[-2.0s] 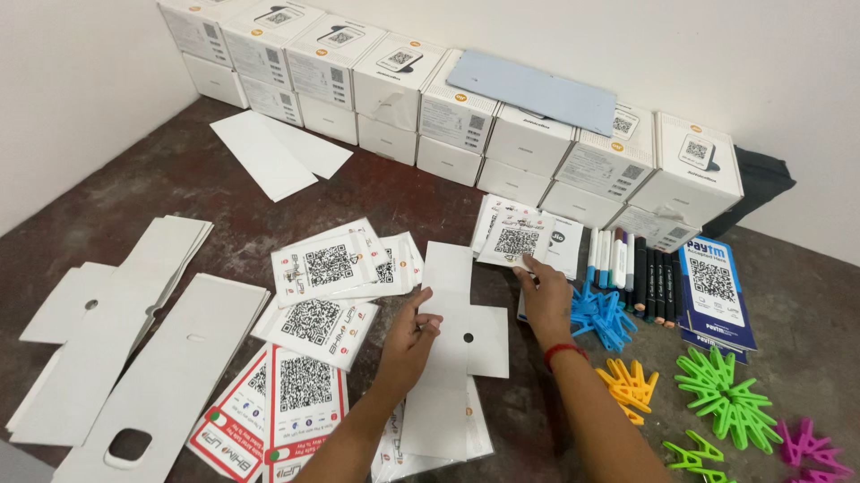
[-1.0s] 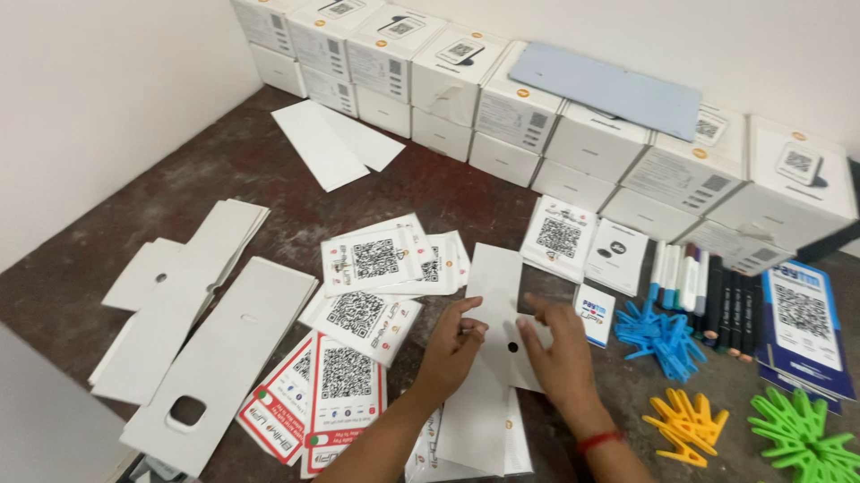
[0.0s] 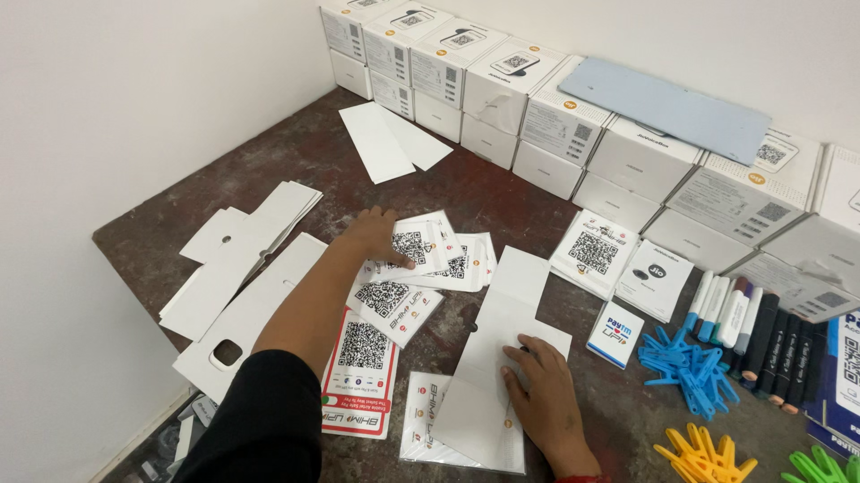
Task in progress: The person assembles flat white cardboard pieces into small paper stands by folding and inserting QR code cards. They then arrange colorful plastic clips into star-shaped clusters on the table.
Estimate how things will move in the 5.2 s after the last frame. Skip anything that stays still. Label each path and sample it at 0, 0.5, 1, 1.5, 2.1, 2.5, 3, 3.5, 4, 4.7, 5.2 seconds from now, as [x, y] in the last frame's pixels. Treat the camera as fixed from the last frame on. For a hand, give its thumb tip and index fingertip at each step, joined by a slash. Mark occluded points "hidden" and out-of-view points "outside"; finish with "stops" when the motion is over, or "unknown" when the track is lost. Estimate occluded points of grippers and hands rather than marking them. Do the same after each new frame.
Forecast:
sleeved white QR code cards: [415, 247] [494, 271] [533, 319] [529, 327] [550, 300] [601, 253] stops
rounded white QR code cards: [458, 262] [458, 262] [458, 262] [458, 262] [458, 262] [458, 262] [458, 262] [458, 262] [458, 266] [465, 244] [531, 321]
left hand: [411, 272]/[391, 225] [461, 269]/[464, 262] [494, 325]/[504, 305] [493, 325]/[503, 308] [505, 320]/[504, 288] [509, 320]/[507, 288] [508, 319]/[509, 290] [504, 325]/[512, 301] [459, 304]/[452, 230] [458, 225]/[446, 207] [500, 305]/[509, 284]
right hand: [508, 373]/[509, 350] [519, 357]/[537, 325] [546, 366]/[565, 346] [545, 364]/[572, 339] [557, 352]/[582, 328] [615, 286]/[628, 276] [616, 288]/[636, 273] [506, 365]/[516, 338] [508, 368]/[515, 346] [512, 367]/[522, 342] [545, 359]/[550, 350]

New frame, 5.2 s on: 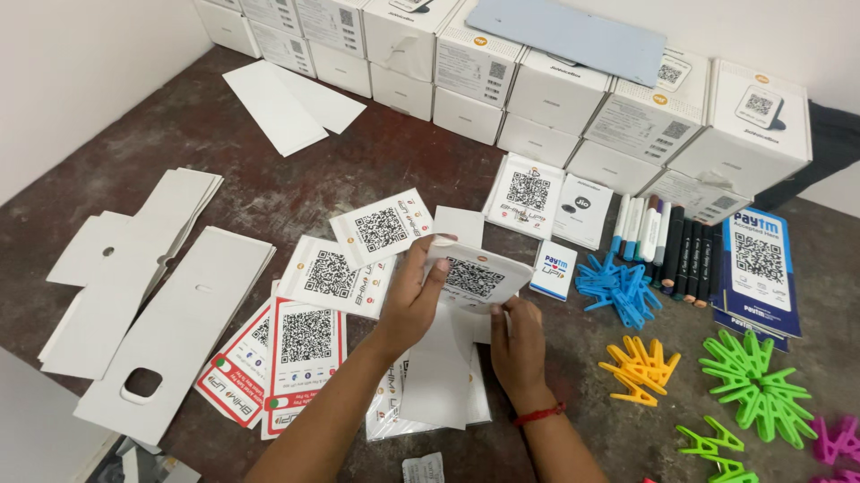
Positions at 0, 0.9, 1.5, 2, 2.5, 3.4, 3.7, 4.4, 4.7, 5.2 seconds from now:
rounded white QR code cards: [474, 276] [531, 198] [523, 189] [524, 183] [524, 192] stops
white BHIM UPI QR cards: [382, 227] [382, 227] [382, 227] [382, 227] [382, 227] [385, 211] [329, 268] [336, 276] [335, 275] [373, 222]
T-shaped white cardboard piece: [446, 335] [446, 335] [446, 335] [446, 335] [437, 311] [436, 333] stops
left hand: [441, 263]/[448, 240] [435, 278]/[437, 241] [433, 280]/[440, 243] [438, 280]/[444, 245] [418, 264]/[419, 244] [360, 226]/[358, 220] [300, 303]/[316, 280] [328, 304]/[325, 240] [328, 304]/[327, 240] [349, 229]/[340, 218]
right hand: [494, 306]/[498, 297] [560, 229]/[567, 219] [514, 236]/[538, 216] [494, 225]/[510, 212] [450, 320]/[456, 293] [456, 320]/[459, 298] [456, 321]/[458, 299] [456, 322]/[457, 300] [456, 321]/[458, 300] [458, 320]/[465, 296]

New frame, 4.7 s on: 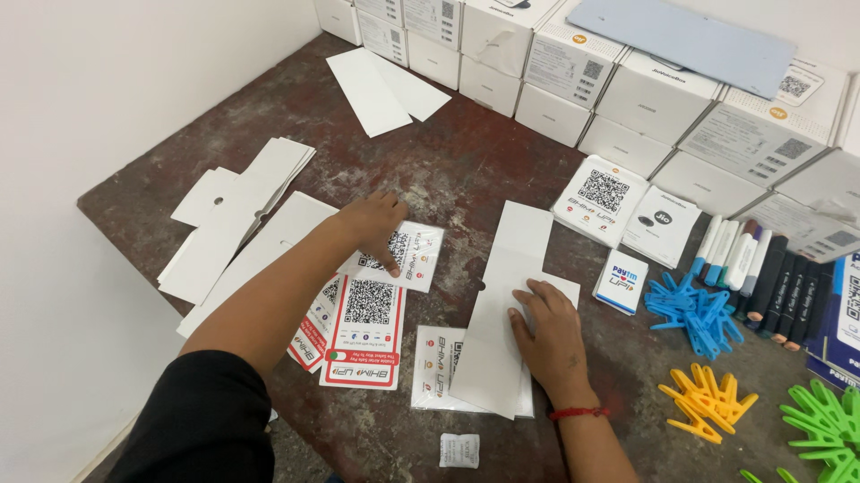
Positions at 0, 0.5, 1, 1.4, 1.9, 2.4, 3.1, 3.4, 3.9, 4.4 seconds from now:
white BHIM UPI QR cards: [400, 252] [448, 204] [546, 264] [542, 277] [545, 271] [603, 208] [598, 196] [598, 192] [603, 199] [603, 199]
left hand: [390, 279]/[397, 219] [424, 208]/[416, 197] [523, 260]/[520, 242] [503, 277]/[518, 256] [500, 279]/[510, 258] [495, 271]/[517, 240] stops
right hand: [512, 314]/[517, 293] [515, 313]/[525, 290] [560, 305]/[591, 281] [552, 310]/[574, 291] [552, 311]/[566, 288] [612, 240]/[623, 229] [609, 239]/[621, 226] [610, 236]/[624, 226] [582, 251]/[576, 236] [572, 315]/[569, 291]

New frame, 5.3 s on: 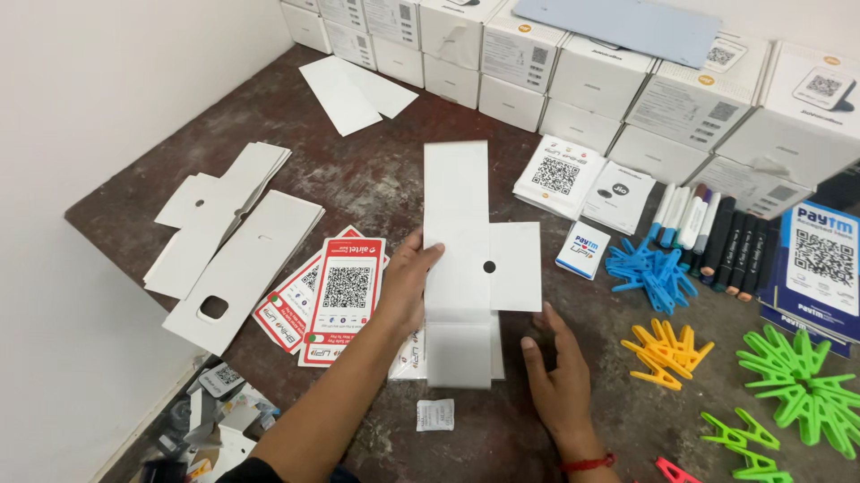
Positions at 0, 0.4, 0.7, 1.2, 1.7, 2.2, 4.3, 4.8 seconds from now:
T-shaped white cardboard piece: [466, 266] [518, 242] [505, 293] [488, 309] [202, 192] [221, 197] [216, 210] [216, 210]
white rectangular cardboard strips: [344, 94] [344, 94] [344, 94] [344, 94] [344, 94] [344, 94] [348, 75] [355, 71]
left hand: [443, 248]/[447, 225] [484, 260]/[488, 237] [519, 329]/[548, 315] [459, 358]/[453, 281] [226, 210]/[168, 180] [246, 215]/[189, 190] [389, 114]/[370, 94] [386, 112]/[373, 100]
right hand: [528, 342]/[548, 307] [550, 341]/[577, 306] [536, 361]/[534, 319] [567, 327]/[537, 316] [588, 340]/[551, 326] [598, 341]/[559, 334] unknown

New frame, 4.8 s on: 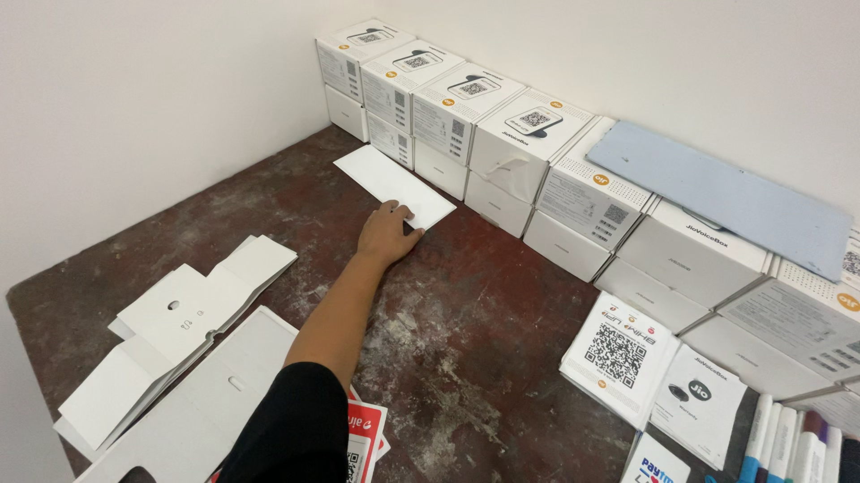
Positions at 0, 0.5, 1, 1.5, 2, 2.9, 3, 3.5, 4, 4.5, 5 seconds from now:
QR code card in clear sleeve: outside outside outside outside outside outside outside outside [635, 381] [638, 363] [627, 370]
white rectangular cardboard strips: [395, 186] [402, 218] stops
left hand: [421, 231]/[409, 214] [393, 306]/[391, 276] outside/[264, 477] outside/[299, 466] outside/[299, 467] outside outside outside outside outside outside/[358, 473]

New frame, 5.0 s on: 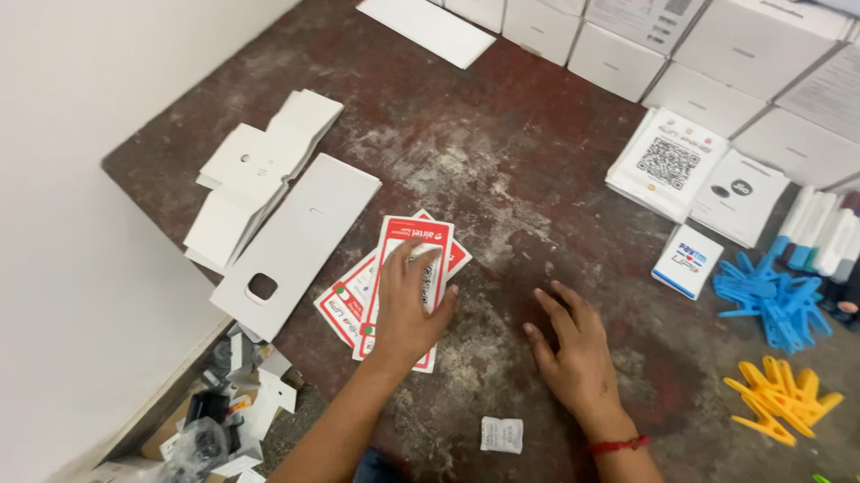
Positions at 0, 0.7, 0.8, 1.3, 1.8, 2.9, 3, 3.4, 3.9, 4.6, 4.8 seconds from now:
red Airtel QR cards: [402, 288] [405, 277] [407, 278] [427, 276] [536, 267] [560, 276] [558, 277] [521, 181] [581, 134] stops
left hand: [456, 289]/[432, 247] [425, 295]/[385, 220] [425, 295]/[385, 216] [421, 263]/[380, 195] [515, 271]/[508, 227] [513, 287]/[508, 236] [502, 283]/[501, 235] [480, 182]/[487, 148] [541, 132]/[549, 101] [415, 250]/[389, 198] [334, 280]/[264, 221]
right hand: [530, 321]/[545, 284] [530, 328]/[532, 304] [531, 328]/[532, 306] [533, 330]/[537, 302] [555, 324]/[565, 311] [561, 317]/[574, 300] [562, 317]/[582, 291] [561, 315]/[583, 282] [561, 310]/[567, 285] [556, 314]/[556, 298] [556, 313]/[556, 297]

